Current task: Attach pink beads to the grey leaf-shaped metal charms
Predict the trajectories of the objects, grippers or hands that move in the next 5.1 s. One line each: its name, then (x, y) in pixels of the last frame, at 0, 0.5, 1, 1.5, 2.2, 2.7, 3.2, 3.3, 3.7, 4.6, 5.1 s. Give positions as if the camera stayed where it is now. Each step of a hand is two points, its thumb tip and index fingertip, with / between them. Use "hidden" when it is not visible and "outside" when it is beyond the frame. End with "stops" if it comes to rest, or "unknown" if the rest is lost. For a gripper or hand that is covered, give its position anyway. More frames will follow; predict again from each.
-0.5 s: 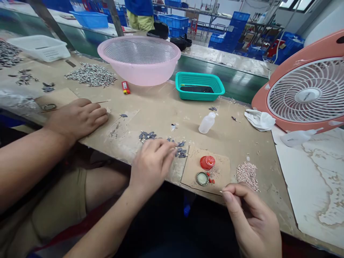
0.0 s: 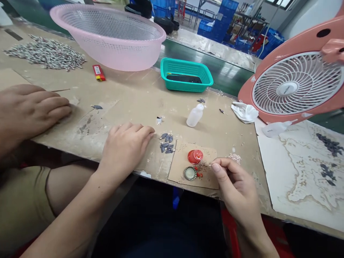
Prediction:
grey leaf-shaped metal charm: hidden (153, 153) (155, 153) (156, 154) (170, 175) (208, 200) (207, 202) (207, 202) (207, 202) (208, 202) (169, 161)
tiny pink bead: (210, 165) (201, 158) (200, 159) (199, 159) (216, 173) (219, 202) (217, 205) (216, 205) (215, 204) (215, 203) hidden
left hand: (152, 135)/(153, 134) (146, 149)/(157, 150) (151, 151)/(156, 149) (153, 151)/(158, 149) (170, 172)/(169, 170) (211, 204)/(213, 197) (217, 209)/(219, 203) (216, 209)/(219, 204) (216, 209)/(219, 206) (215, 206)/(221, 206) (176, 169)/(182, 161)
right hand: (214, 166)/(211, 169) (206, 159)/(204, 162) (205, 160)/(204, 164) (204, 160)/(204, 164) (220, 177)/(219, 181) (224, 203)/(221, 205) (221, 207)/(218, 209) (221, 207)/(218, 210) (219, 206)/(216, 208) (217, 204)/(215, 204) (246, 186)/(241, 180)

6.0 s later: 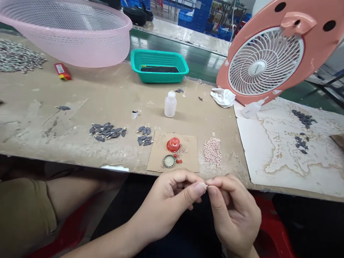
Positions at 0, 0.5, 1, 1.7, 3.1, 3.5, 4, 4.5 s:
grey leaf-shaped metal charm: hidden hidden hidden (137, 144) (124, 146) (143, 163) (175, 183) (178, 185)
tiny pink bead: (206, 186) (189, 182) (178, 176) (177, 148) (178, 148) (188, 154) (186, 179) (181, 184)
left hand: (208, 186)/(210, 194) (188, 174)/(186, 196) (172, 172)/(171, 185) (136, 144)/(132, 148) (121, 149)/(131, 147) (138, 162)/(140, 164) (173, 181)/(171, 184) (178, 185)/(178, 186)
right hand: (208, 189)/(207, 185) (197, 187)/(191, 182) (181, 176)/(180, 181) (179, 147)/(181, 153) (183, 147)/(184, 152) (192, 155)/(193, 159) (189, 177)/(187, 179) (187, 184)/(182, 188)

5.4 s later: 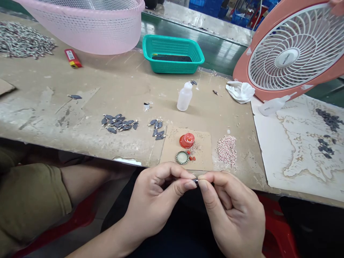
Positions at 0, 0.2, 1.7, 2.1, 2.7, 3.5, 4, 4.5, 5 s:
tiny pink bead: hidden hidden hidden hidden hidden (247, 163) (218, 181) (202, 181) (200, 149)
left hand: (194, 181)/(194, 183) (191, 178)/(192, 183) (189, 186)/(200, 190) unknown
right hand: (203, 183)/(199, 185) (200, 182)/(195, 184) (209, 189)/(205, 184) (242, 160)/(238, 160) (238, 149)/(234, 150) (252, 162)/(242, 163) (222, 193)/(221, 187) (204, 184)/(201, 185) (203, 149)/(203, 157)

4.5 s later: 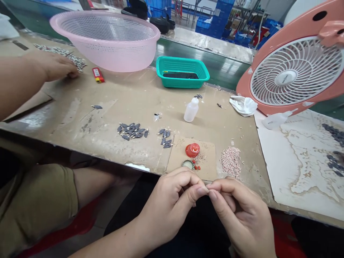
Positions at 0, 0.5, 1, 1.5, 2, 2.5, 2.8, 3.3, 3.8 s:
grey leaf-shaped metal charm: hidden hidden hidden (153, 142) (165, 165) (191, 179) (196, 185) (197, 187) (196, 189)
tiny pink bead: (207, 188) (206, 158) (196, 149) (196, 148) (209, 163) (214, 180) (200, 185) (199, 186) (196, 187)
left hand: (207, 184)/(200, 203) (164, 139)/(164, 142) (160, 146)/(159, 149) (153, 144)/(155, 144) (163, 165)/(164, 162) (190, 182)/(192, 176) (198, 189)/(201, 180) (199, 190)/(204, 184) (195, 192)/(203, 190)
right hand: (209, 191)/(207, 192) (209, 158)/(208, 165) (200, 150)/(199, 155) (200, 151)/(199, 155) (212, 163)/(212, 168) (216, 179)/(215, 181) (204, 185)/(200, 189) (202, 190)/(200, 190) (200, 190)/(195, 193)

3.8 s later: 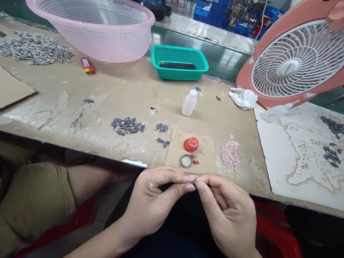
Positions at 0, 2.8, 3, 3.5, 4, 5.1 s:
tiny pink bead: hidden hidden hidden (224, 194) (202, 194) (196, 146)
left hand: (193, 187)/(202, 185) (146, 138)/(144, 127) (160, 146)/(168, 138) (229, 194)/(228, 202) (203, 193)/(197, 206) (151, 142)/(153, 140)
right hand: (198, 185)/(194, 189) (243, 155)/(240, 157) (244, 155)/(243, 160) (225, 197)/(224, 198) (205, 198)/(202, 195) (200, 146)/(200, 148)

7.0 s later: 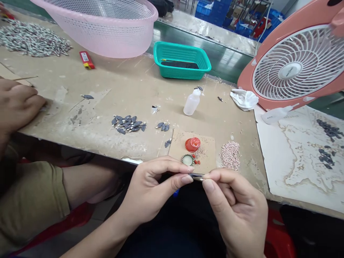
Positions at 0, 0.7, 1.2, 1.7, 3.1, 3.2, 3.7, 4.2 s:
grey leaf-shaped metal charm: (196, 176) (200, 182) (198, 182) (197, 184) hidden hidden hidden hidden
tiny pink bead: hidden hidden hidden hidden (243, 167) (241, 180) (221, 189) (210, 160)
left hand: (191, 179)/(196, 174) (197, 185)/(203, 183) (194, 184)/(197, 181) (191, 183)/(195, 190) (202, 171)/(205, 172) (220, 183)/(221, 187) (223, 189)/(218, 199) (173, 145)/(174, 143)
right hand: (204, 184)/(203, 183) (204, 183)/(202, 183) (204, 182)/(201, 184) (201, 185)/(196, 190) (247, 168)/(243, 167) (245, 183)/(242, 180) (224, 195)/(221, 192) (214, 162)/(211, 163)

